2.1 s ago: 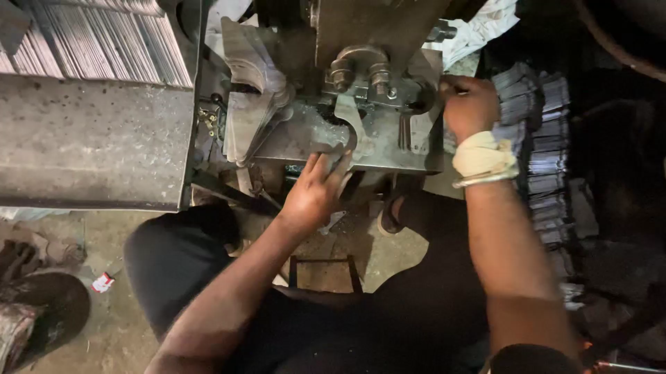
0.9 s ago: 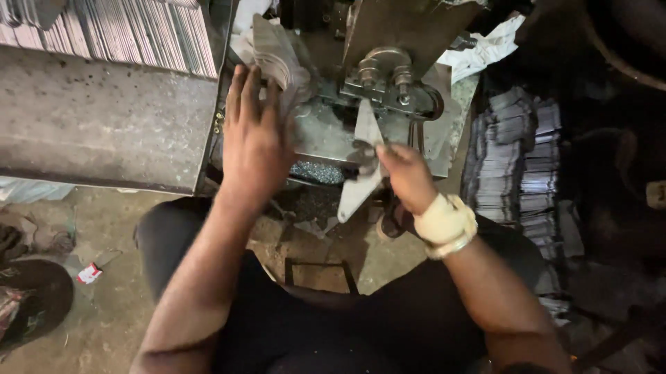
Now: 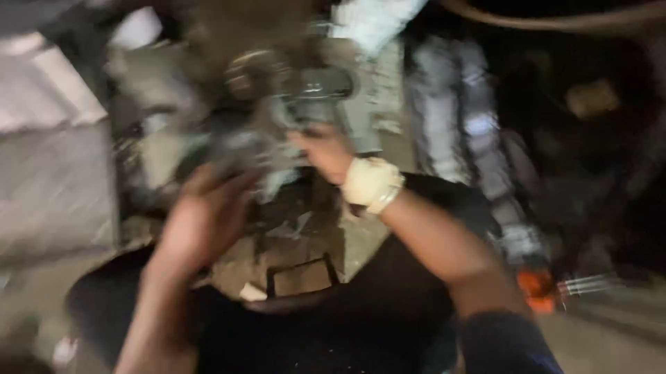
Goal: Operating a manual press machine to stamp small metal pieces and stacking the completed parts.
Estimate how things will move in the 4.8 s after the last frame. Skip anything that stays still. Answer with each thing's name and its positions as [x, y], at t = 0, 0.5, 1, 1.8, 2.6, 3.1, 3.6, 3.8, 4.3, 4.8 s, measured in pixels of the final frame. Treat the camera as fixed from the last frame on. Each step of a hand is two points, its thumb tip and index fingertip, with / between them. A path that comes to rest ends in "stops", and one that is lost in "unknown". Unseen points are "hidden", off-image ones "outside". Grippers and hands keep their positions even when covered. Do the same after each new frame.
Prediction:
flat notched metal plate: [291, 149] [358, 103] [329, 91] [329, 91] [329, 91] hidden hidden hidden hidden hidden
flat notched metal plate: [241, 151] [284, 141] [284, 142] [295, 154] [290, 147] [363, 87] [349, 87] [338, 89] stops
flat notched metal plate: hidden [169, 129] [169, 129] [168, 134] [250, 152] [283, 136] [284, 139] [281, 137] [289, 169] [292, 145]
left hand: [242, 199]/[256, 170] [270, 194]/[270, 163] [277, 186]/[270, 159] [176, 156]/[150, 132] [244, 202]/[243, 182] [277, 193]/[279, 168] [280, 190]/[278, 163] [279, 189]/[274, 157] [194, 172]/[167, 137] [170, 152]/[154, 131]
right hand: [291, 134]/[293, 135] [366, 91]/[366, 92] [328, 115]/[328, 104] [289, 142]/[285, 149] [287, 138]/[293, 146] [373, 73]/[373, 68] [364, 65]/[369, 60] [358, 72]/[371, 59] [287, 168]/[284, 171] [284, 127]/[279, 136]

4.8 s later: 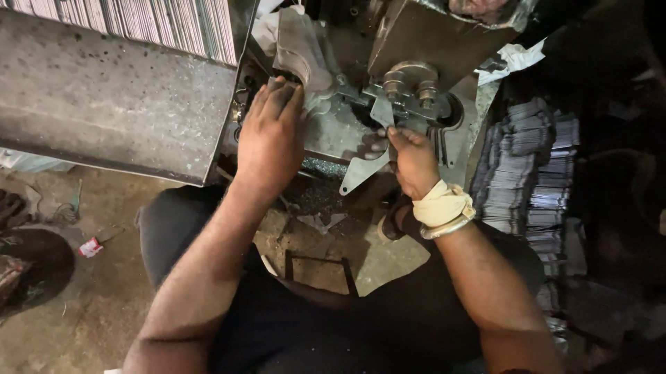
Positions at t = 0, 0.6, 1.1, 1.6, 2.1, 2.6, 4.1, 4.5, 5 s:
flat notched metal plate: [389, 149] [409, 165] [466, 115] [463, 117] [463, 117] [463, 117] hidden hidden hidden
flat notched metal plate: [310, 88] [385, 146] [390, 139] [388, 140] [385, 169] [386, 149] [460, 120] [462, 113] [462, 113]
flat notched metal plate: hidden hidden [306, 87] [306, 87] [306, 87] [304, 90] [390, 137] [387, 140] [369, 179]
left hand: [301, 112]/[299, 87] [353, 189]/[372, 163] [362, 186]/[376, 161] [359, 185]/[374, 161] [375, 199]/[378, 171] [297, 123]/[291, 86] [357, 186]/[374, 156] [366, 180]/[374, 154] [363, 189]/[361, 151]
right hand: [391, 129]/[382, 135] [417, 157]/[413, 156] [470, 103]/[476, 99] [418, 150]/[461, 123] [383, 206]/[390, 159] [387, 133]/[380, 139] [464, 104]/[468, 100] [409, 154]/[407, 133] [385, 186]/[379, 170]

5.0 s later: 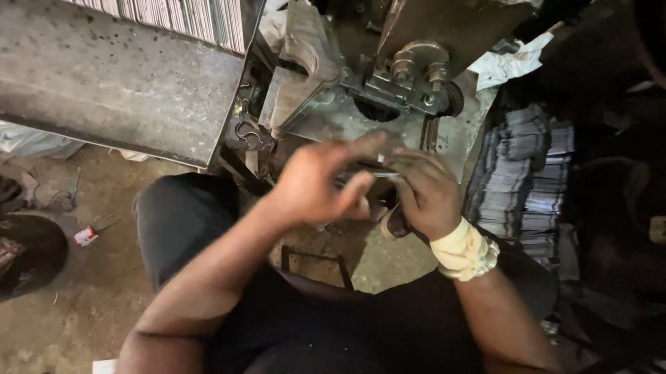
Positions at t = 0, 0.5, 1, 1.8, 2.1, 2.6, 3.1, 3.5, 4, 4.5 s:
flat notched metal plate: [375, 171] [391, 142] [387, 140] [467, 115] [475, 108] [475, 108] [475, 108] [475, 108] [475, 108] hidden
flat notched metal plate: [315, 76] [314, 77] [377, 123] [396, 131] [399, 130] [384, 171] [392, 142] [394, 139] [458, 154] [480, 120]
flat notched metal plate: hidden hidden hidden [318, 77] [318, 77] [318, 77] [315, 79] [352, 102] [395, 137] [391, 136]
left hand: [368, 180]/[369, 142] [309, 107]/[306, 77] [344, 169]/[358, 147] [362, 176]/[381, 146] [365, 175]/[383, 142] [385, 186]/[385, 153] [304, 110]/[302, 80] [328, 133]/[331, 114] [375, 185]/[385, 160] [358, 183]/[378, 161]
right hand: [391, 178]/[386, 162] [395, 124]/[387, 134] [397, 125]/[392, 135] [472, 98]/[478, 93] [448, 132]/[449, 117] [399, 175]/[392, 161] [396, 123]/[389, 130] [397, 123]/[388, 130] [465, 150]/[461, 149] [493, 112]/[494, 108]

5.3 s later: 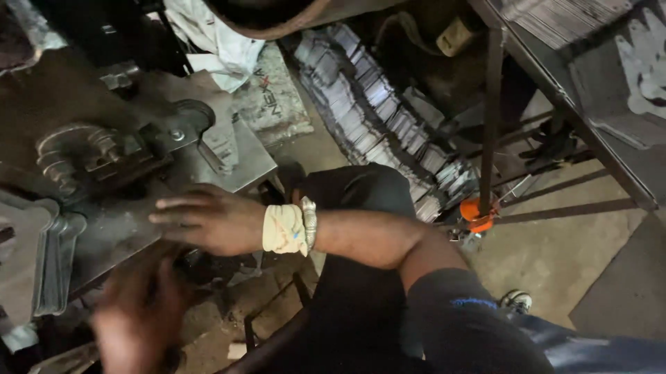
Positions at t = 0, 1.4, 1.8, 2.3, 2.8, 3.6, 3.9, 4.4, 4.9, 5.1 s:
flat notched metal plate: [172, 223] [174, 203] [222, 174] [253, 101] [230, 98] [230, 98] [230, 98] [230, 98] hidden hidden
flat notched metal plate: [31, 223] [138, 219] [168, 199] [182, 186] [176, 189] [198, 181] [195, 182] [243, 146] [240, 97] [215, 97]
flat notched metal plate: hidden hidden [30, 214] [30, 214] [30, 214] [34, 210] [21, 208] [169, 184] [186, 177] [186, 178]
left hand: [164, 264]/[159, 248] [121, 279]/[115, 256] [170, 231]/[162, 209] [198, 238]/[187, 207] [197, 232]/[182, 205] [65, 240]/[30, 227] [52, 245]/[25, 230] [196, 235]/[192, 216] [202, 237]/[198, 207] [202, 233]/[197, 207]
right hand: [208, 238]/[164, 227] [157, 184]/[161, 189] [222, 163]/[224, 168] [241, 86]/[244, 81] [223, 151]/[206, 138] [190, 165]/[189, 175] [185, 165]/[187, 174] [250, 136]/[252, 135] [234, 80]/[237, 73] [230, 99]/[227, 87]

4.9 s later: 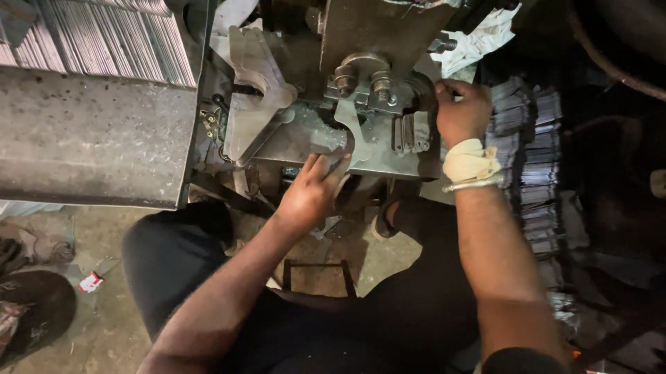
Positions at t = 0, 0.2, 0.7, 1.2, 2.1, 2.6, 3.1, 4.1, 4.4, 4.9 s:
flat notched metal plate: [359, 140] [360, 141] [341, 174] [359, 144] [377, 164] [455, 108] [442, 103] [425, 101] stops
flat notched metal plate: [274, 96] [274, 96] [274, 96] [274, 96] [269, 95] [353, 152] [361, 141] [348, 142] [348, 173] [352, 144]
left hand: [331, 192]/[346, 168] [333, 190]/[345, 167] [337, 189]/[338, 167] [259, 127]/[253, 102] [250, 127]/[253, 105] [323, 194]/[334, 171] [335, 188]/[349, 161] [339, 189]/[347, 161] [294, 159]/[289, 126] [254, 126]/[255, 103]
right hand: [439, 87]/[446, 83] [437, 103]/[444, 92] [356, 179]/[344, 159] [357, 127]/[350, 136] [378, 153]/[372, 154] [463, 95]/[462, 96] [460, 75]/[451, 75] [353, 168]/[350, 133] [352, 187]/[351, 176] [358, 130]/[351, 136]

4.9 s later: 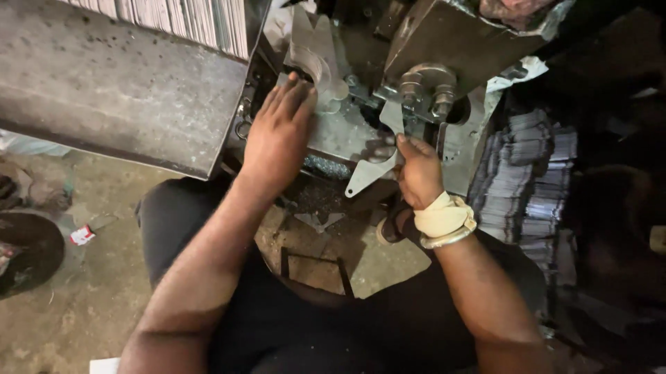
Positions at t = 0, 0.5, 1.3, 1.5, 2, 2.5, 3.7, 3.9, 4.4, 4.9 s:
flat notched metal plate: [395, 151] [401, 155] [484, 122] [483, 116] [483, 116] [483, 116] [483, 116] hidden hidden hidden
flat notched metal plate: [325, 88] [387, 138] [406, 141] [406, 145] [387, 182] [396, 148] [490, 141] [496, 127] [481, 124] [505, 128]
flat notched metal plate: hidden hidden [328, 78] [328, 78] [328, 78] [322, 81] [362, 126] [402, 151] [405, 145] [401, 140]
left hand: [306, 115]/[312, 91] [350, 184]/[366, 161] [376, 190]/[390, 172] [373, 192]/[391, 167] [376, 192]/[383, 159] [311, 116]/[308, 86] [341, 160]/[352, 139] [366, 190]/[382, 172] [373, 187]/[392, 163] [373, 193]/[388, 167]
right hand: [401, 137]/[393, 142] [412, 146]/[405, 146] [484, 103]/[490, 98] [499, 115]/[508, 110] [399, 192]/[393, 174] [401, 129]/[393, 139] [501, 135]/[495, 137] [500, 116]/[499, 113] [486, 98]/[495, 93] [439, 226]/[445, 202]

